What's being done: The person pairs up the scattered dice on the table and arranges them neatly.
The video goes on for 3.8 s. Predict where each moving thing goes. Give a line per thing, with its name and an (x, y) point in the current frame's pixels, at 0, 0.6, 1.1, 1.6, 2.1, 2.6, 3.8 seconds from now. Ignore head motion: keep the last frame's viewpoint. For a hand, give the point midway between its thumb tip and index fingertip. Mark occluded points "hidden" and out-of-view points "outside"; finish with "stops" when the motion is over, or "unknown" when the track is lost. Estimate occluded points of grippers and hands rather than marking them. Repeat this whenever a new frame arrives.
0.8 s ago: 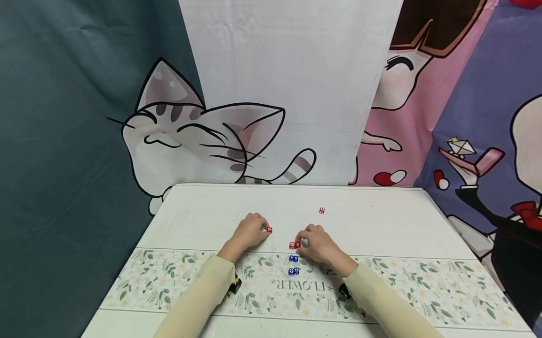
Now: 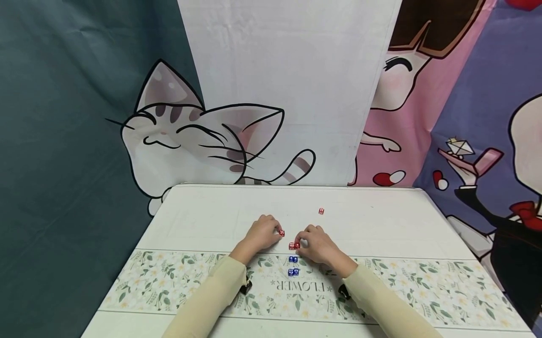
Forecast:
red die: (321, 211) (321, 211) (321, 211) (321, 211) (322, 211) (321, 211) (311, 222)
right hand: (295, 250) (295, 250) (295, 250) (310, 220) (321, 211) (322, 213) (311, 226)

